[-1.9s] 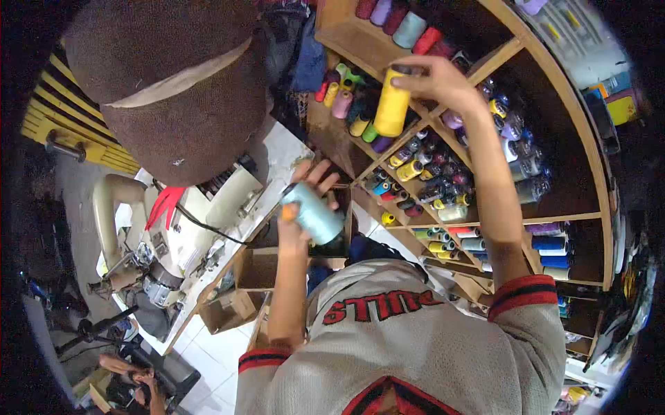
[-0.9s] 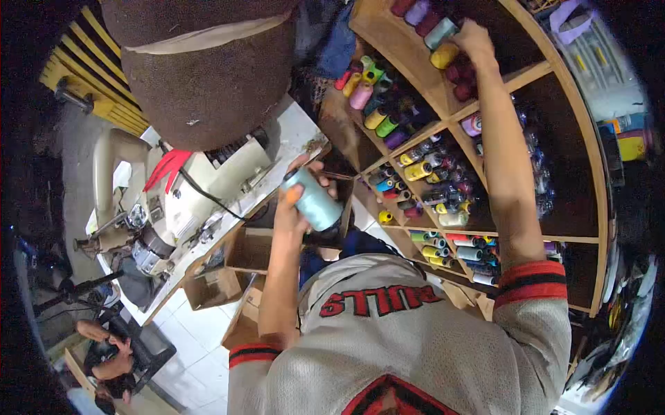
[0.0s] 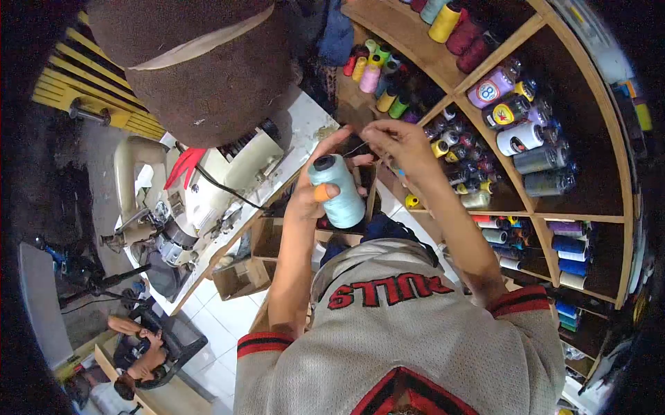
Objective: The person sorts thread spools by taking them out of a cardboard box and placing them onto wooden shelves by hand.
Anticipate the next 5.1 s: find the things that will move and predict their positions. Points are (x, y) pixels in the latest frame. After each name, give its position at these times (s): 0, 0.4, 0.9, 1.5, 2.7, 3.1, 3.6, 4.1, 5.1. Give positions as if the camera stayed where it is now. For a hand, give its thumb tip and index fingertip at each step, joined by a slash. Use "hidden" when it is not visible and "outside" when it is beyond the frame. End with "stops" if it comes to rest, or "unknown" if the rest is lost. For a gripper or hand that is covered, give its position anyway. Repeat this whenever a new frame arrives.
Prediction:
light blue thread spool: (337, 192) (346, 196) (344, 194) (350, 176) (332, 166) (360, 82) (435, 3) (428, 7) hidden
left hand: (336, 191)/(347, 131) (346, 194)/(351, 134) (342, 166)/(342, 149) (332, 161)/(325, 148) (339, 170)/(308, 134) (372, 87)/(324, 56) (446, 12)/outside (431, 23)/outside (347, 215)/(340, 202)
right hand: (369, 135)/(365, 135) (365, 173)/(355, 137) (398, 157)/(389, 157) (384, 176)/(380, 170) (363, 172)/(356, 156) (368, 180)/(363, 155) (416, 157)/(411, 141) (418, 157)/(413, 144) (357, 214)/(361, 210)

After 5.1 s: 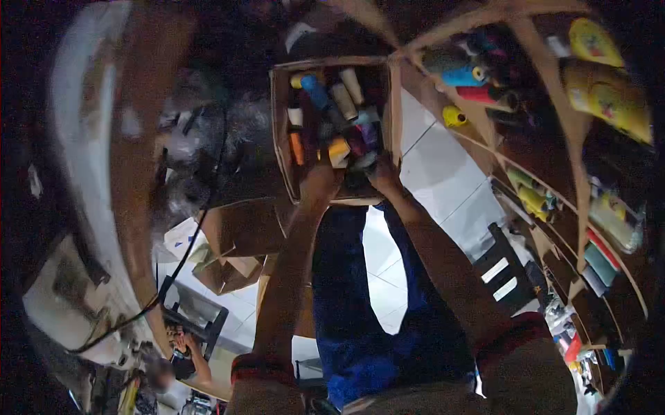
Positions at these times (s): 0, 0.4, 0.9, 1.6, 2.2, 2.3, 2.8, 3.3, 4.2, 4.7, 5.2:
pale grey thread spool: hidden hidden (357, 175) outside hidden hidden hidden hidden hidden hidden hidden
golden yellow thread spool: (339, 149) (340, 141) (301, 150) hidden hidden hidden hidden hidden hidden hidden hidden
left hand: (343, 179)/(327, 152) (345, 154)/(335, 136) (321, 157)/(309, 150) outside unknown
right hand: (364, 167)/(371, 155) (350, 140)/(356, 132) (353, 143)/(352, 141) unknown

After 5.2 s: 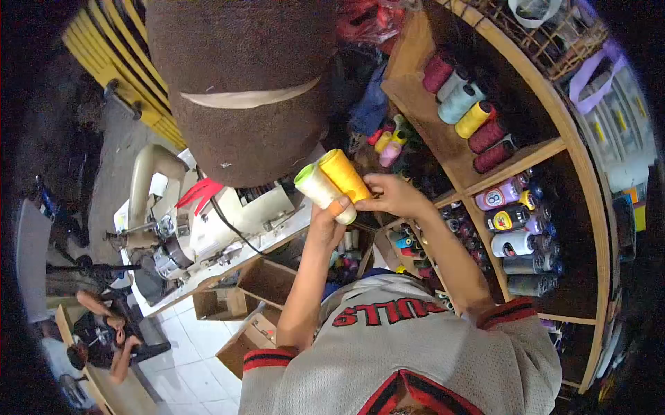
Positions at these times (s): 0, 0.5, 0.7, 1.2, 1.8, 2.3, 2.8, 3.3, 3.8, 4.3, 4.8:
golden yellow thread spool: (346, 177) (414, 69) (419, 63) (419, 68) (424, 67) (424, 67) (424, 67) hidden hidden hidden hidden
cream thread spool with green core: (324, 193) (327, 208) (326, 212) (331, 211) (377, 141) (407, 68) (410, 72) hidden hidden hidden hidden
left hand: (345, 200)/(339, 172) (344, 218)/(344, 197) (347, 223)/(343, 201) (340, 217)/(345, 199) (332, 180)/(349, 159) (341, 209)/(337, 185) (341, 249)/(348, 234) (326, 276)/(327, 275) (325, 275)/(322, 265) (324, 268)/(311, 256) (324, 265)/(318, 254)
right hand: (359, 208)/(357, 192) (420, 65)/(437, 53) (416, 54)/(430, 45) (417, 52)/(431, 42) (396, 143)/(402, 125) (404, 61)/(416, 57) (406, 163)/(405, 153) (355, 296)/(358, 295) (329, 281)/(334, 273) (331, 283)/(332, 279) (335, 281)/(338, 280)

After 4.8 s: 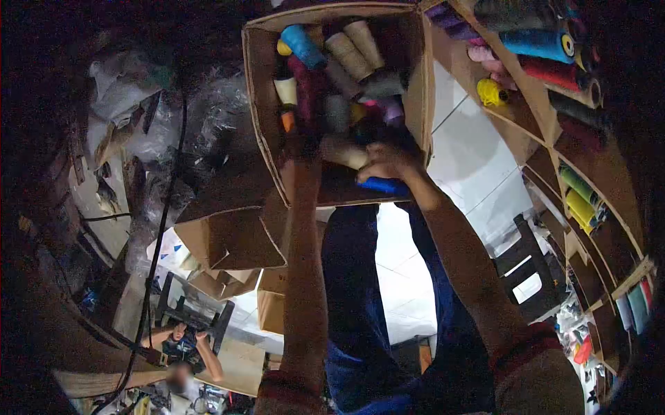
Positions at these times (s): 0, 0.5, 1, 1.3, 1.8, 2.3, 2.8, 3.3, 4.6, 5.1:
large tan thread spool: (345, 154) (390, 138) (361, 173) (327, 210) (323, 216) (320, 211) (329, 252) hidden hidden hidden
royal blue thread spool: (382, 186) (370, 196) (327, 198) (287, 197) (280, 205) (276, 202) (277, 227) outside hidden hidden
red thread spool: hidden (339, 178) (326, 175) (318, 173) (323, 183) (317, 177) (327, 195) hidden hidden hidden
light blue thread spool: (383, 86) (383, 86) (383, 86) (383, 86) (383, 86) (375, 83) (442, 165) hidden hidden hidden
left hand: (317, 150)/(289, 133) (364, 200)/(349, 170) (326, 205)/(337, 174) (306, 209)/(320, 177) (296, 214)/(309, 185) (290, 215)/(304, 187) (284, 232)/(305, 195) unknown
right hand: (361, 183)/(367, 165) (366, 172)/(373, 159) (362, 206)/(379, 169) (346, 230)/(355, 179) (360, 106)/(373, 96) (376, 80)/(381, 69) (433, 183)/(428, 127) unknown

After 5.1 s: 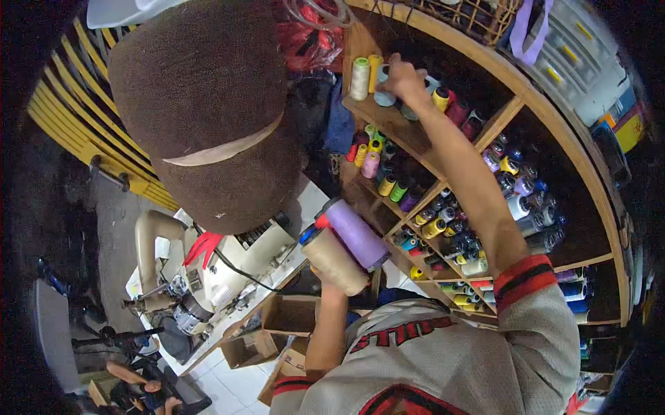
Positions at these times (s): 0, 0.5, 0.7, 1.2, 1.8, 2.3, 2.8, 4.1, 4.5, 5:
large tan thread spool: (335, 261) (327, 261) (338, 251) (339, 253) (340, 262) (341, 259) (347, 262) (416, 124) (438, 133) (435, 144)
royal blue thread spool: (309, 236) (300, 236) (308, 229) (309, 233) (312, 247) (314, 244) (325, 248) (341, 241) (345, 245) (356, 244)
red thread spool: (323, 222) (322, 225) (326, 213) (346, 227) (344, 233) (345, 231) (357, 233) (355, 221) (359, 225) (373, 224)
lavender thread spool: (355, 234) (345, 229) (358, 221) (395, 95) (396, 86) (436, 120) (440, 144) (438, 176) stops
left hand: (323, 236)/(333, 222) (317, 243)/(324, 223) (315, 258)/(329, 222) (316, 261)/(338, 209) (319, 270)/(338, 219) (319, 267)/(340, 218) (330, 269)/(351, 223) (344, 242)/(346, 214) (348, 247)/(350, 220) (369, 251)/(365, 218)
right hand: (378, 88)/(395, 62) (351, 91)/(370, 76) (345, 220)/(347, 189) (388, 89)/(401, 68) (392, 74)/(409, 61) (435, 101)/(448, 93) (451, 124)/(454, 113) (427, 120)/(433, 93) (446, 119)/(452, 107) (379, 204)/(371, 180)

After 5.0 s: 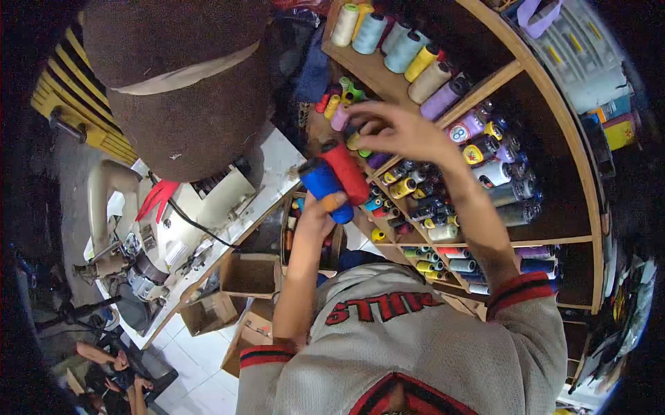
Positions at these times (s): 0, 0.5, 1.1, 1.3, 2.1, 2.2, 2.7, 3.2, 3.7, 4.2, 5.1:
royal blue thread spool: (326, 191) (329, 194) (333, 188) (337, 165) (382, 44) (381, 45) (381, 51) hidden hidden hidden hidden
red thread spool: (345, 172) (393, 90) (408, 69) (408, 70) (408, 70) (408, 70) (408, 70) hidden hidden hidden hidden
dark grey thread spool: hidden hidden hidden hidden hidden hidden hidden (318, 209) hidden hidden (314, 235)
turquoise thread spool: hidden hidden hidden hidden hidden hidden hidden (312, 197) (306, 204) (302, 209) (305, 212)
beige thread spool: hidden hidden hidden hidden hidden hidden hidden (323, 202) (314, 213) (308, 219) (332, 217)
beige thread spool: hidden hidden hidden hidden hidden hidden hidden (329, 201) (321, 212) (316, 219) hidden
left hand: (343, 196)/(339, 161) (351, 196)/(344, 168) (335, 181)/(338, 171) (326, 166)/(334, 155) (326, 177)/(323, 162) (320, 182)/(319, 167) (289, 220)/(291, 205) (304, 244)/(304, 243) (309, 205)/(304, 194) (302, 217)/(294, 214) (312, 232)/(312, 222)
right hand: (360, 142)/(352, 117) (409, 73)/(411, 60) (409, 44)/(421, 36) (379, 129)/(379, 106) (383, 23)/(386, 18) (382, 23)/(386, 14) (390, 25)/(392, 17) (344, 219)/(347, 215) (311, 217)/(324, 200) (306, 226)/(319, 212) (330, 233)/(327, 210)

